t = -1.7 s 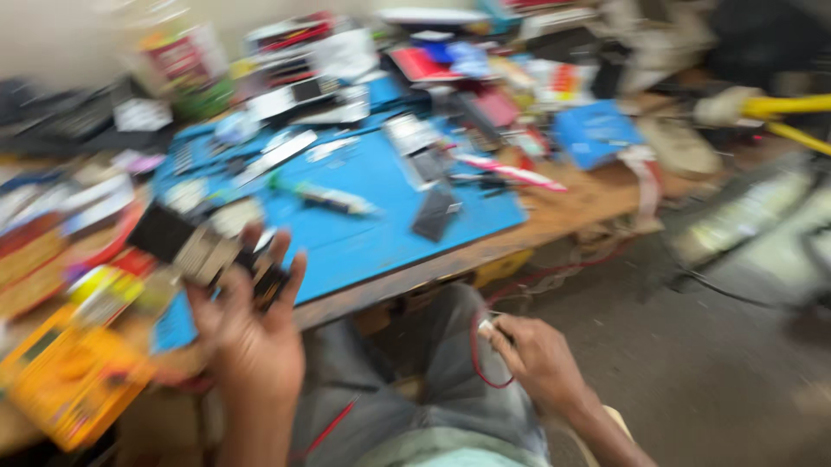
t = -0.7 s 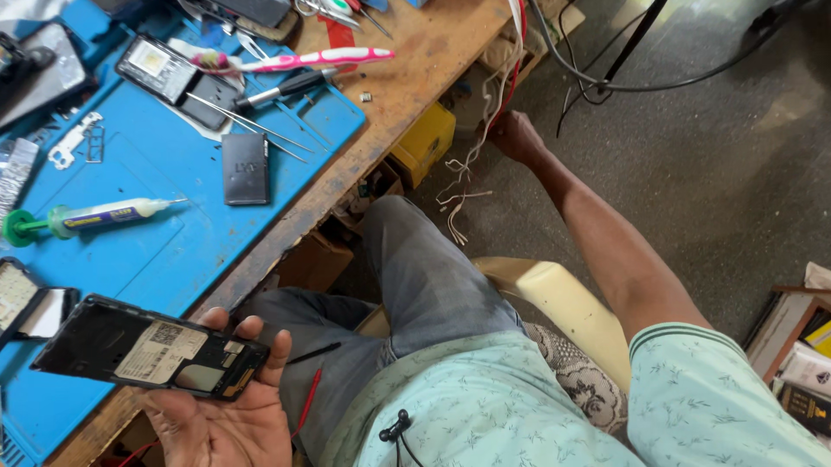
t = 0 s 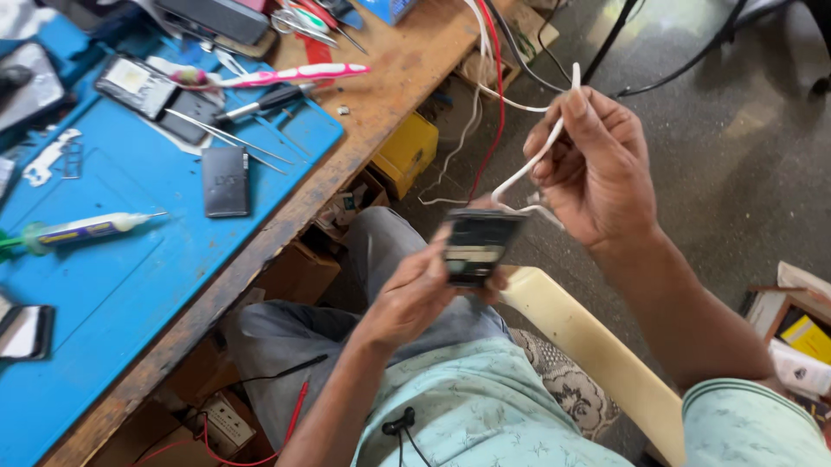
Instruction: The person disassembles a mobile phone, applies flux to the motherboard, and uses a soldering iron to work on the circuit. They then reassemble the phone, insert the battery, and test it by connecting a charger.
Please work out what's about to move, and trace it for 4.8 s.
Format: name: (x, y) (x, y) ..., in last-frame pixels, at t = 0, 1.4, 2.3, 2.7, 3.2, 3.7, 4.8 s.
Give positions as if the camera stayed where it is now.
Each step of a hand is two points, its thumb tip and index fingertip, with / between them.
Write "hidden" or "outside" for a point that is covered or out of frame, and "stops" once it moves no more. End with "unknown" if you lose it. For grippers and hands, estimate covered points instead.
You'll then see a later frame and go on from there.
black opened keypad phone: (478, 246) (101, 356) (133, 312) (136, 316) (111, 326) (102, 324) (92, 288)
white multi-head charging cable: (535, 158) (487, 272) (432, 274) (391, 286) (390, 285) (400, 287) (372, 354)
left hand: (428, 258)/(480, 221) (78, 400)/(121, 328) (154, 319)/(141, 295) (139, 326)/(145, 307) (135, 329)/(130, 311) (139, 327)/(128, 308) (91, 319)/(112, 275)
right hand: (582, 101)/(558, 129) (560, 128)/(566, 74) (271, 267)/(263, 248) (218, 325)/(204, 308) (211, 326)/(187, 306) (222, 322)/(201, 302) (237, 222)/(194, 148)

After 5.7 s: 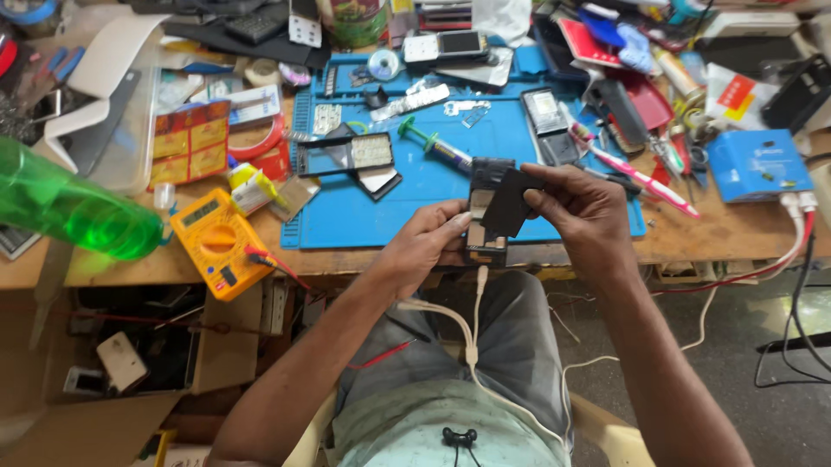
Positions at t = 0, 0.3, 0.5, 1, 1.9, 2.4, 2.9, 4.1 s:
black opened keypad phone: (490, 208) (488, 212) (488, 212) (485, 202) (499, 200) (493, 188) (522, 187) (462, 168)
white multi-head charging cable: (513, 405) (512, 406) (512, 407) (511, 391) (542, 300) (520, 287) (543, 290) (651, 313)
flat black phone battery: (509, 202) (487, 221) (487, 223) (484, 210) hidden hidden hidden hidden
left hand: (468, 213)/(492, 213) (467, 212)/(490, 214) (466, 214)/(489, 215) (460, 208)/(486, 201) (504, 220)/(502, 196) (483, 217)/(485, 200) (515, 213)/(517, 204) (469, 192)/(468, 180)
right hand: (528, 198)/(524, 171) (503, 214)/(493, 186) (499, 220)/(490, 187) (485, 238)/(484, 196) (503, 229)/(504, 211) (508, 220)/(506, 212) (539, 215)/(536, 222) (519, 239)/(518, 235)

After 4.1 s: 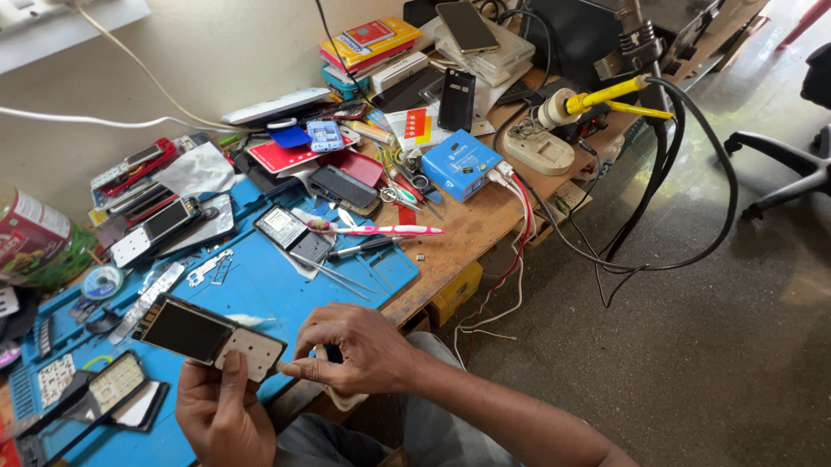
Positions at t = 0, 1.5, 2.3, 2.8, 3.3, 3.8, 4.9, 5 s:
black opened keypad phone: (210, 340) (232, 326) (239, 319) (237, 324) (238, 322) (264, 318) (269, 321) (269, 324)
white multi-head charging cable: (457, 344) (401, 349) (403, 356) (402, 356) (405, 358) (366, 410) (357, 391) (364, 385)
left hand: (235, 355)/(229, 344) (252, 343)/(246, 330) (269, 341)/(255, 323) (275, 343)/(256, 321) (274, 341)/(257, 323) (286, 342)/(280, 327) (287, 345)/(287, 329) (291, 346)/(288, 334)
right hand: (290, 377)/(304, 361) (296, 367)/(308, 364) (299, 362)/(307, 355) (298, 364)/(309, 360) (299, 364)/(308, 357) (304, 332)/(298, 329) (317, 336)/(310, 329) (314, 338)/(309, 333)

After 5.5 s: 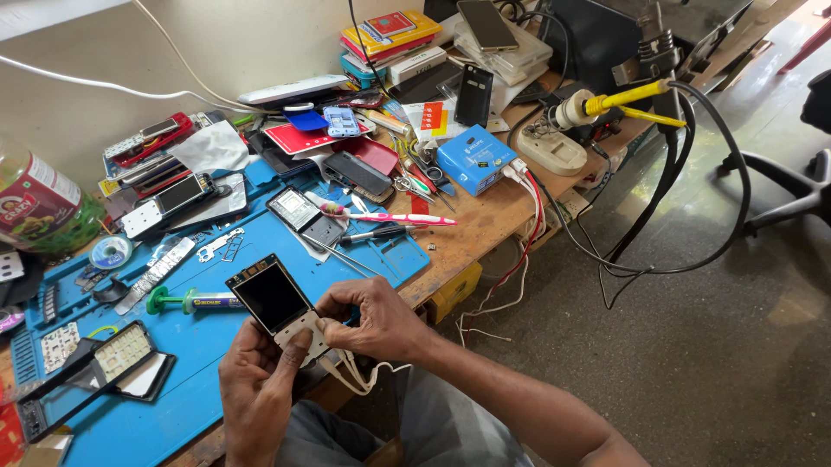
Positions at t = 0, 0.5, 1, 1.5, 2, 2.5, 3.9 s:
black opened keypad phone: (279, 309) (283, 308) (295, 305) (296, 296) (328, 274) (310, 288) (161, 158)
white multi-head charging cable: (387, 367) (384, 367) (383, 387) (381, 389) (387, 408) (371, 407) (371, 407)
left hand: (305, 333)/(299, 320) (305, 332)/(300, 323) (311, 333)/(305, 323) (302, 324)/(302, 304) (345, 371)/(353, 373) (305, 364)/(284, 333) (186, 184)/(179, 173)
right hand: (324, 325)/(326, 325) (334, 326)/(326, 319) (335, 320)/(335, 322) (321, 321)/(318, 317) (351, 277)/(348, 275) (329, 319)/(326, 315) (205, 180)/(195, 178)

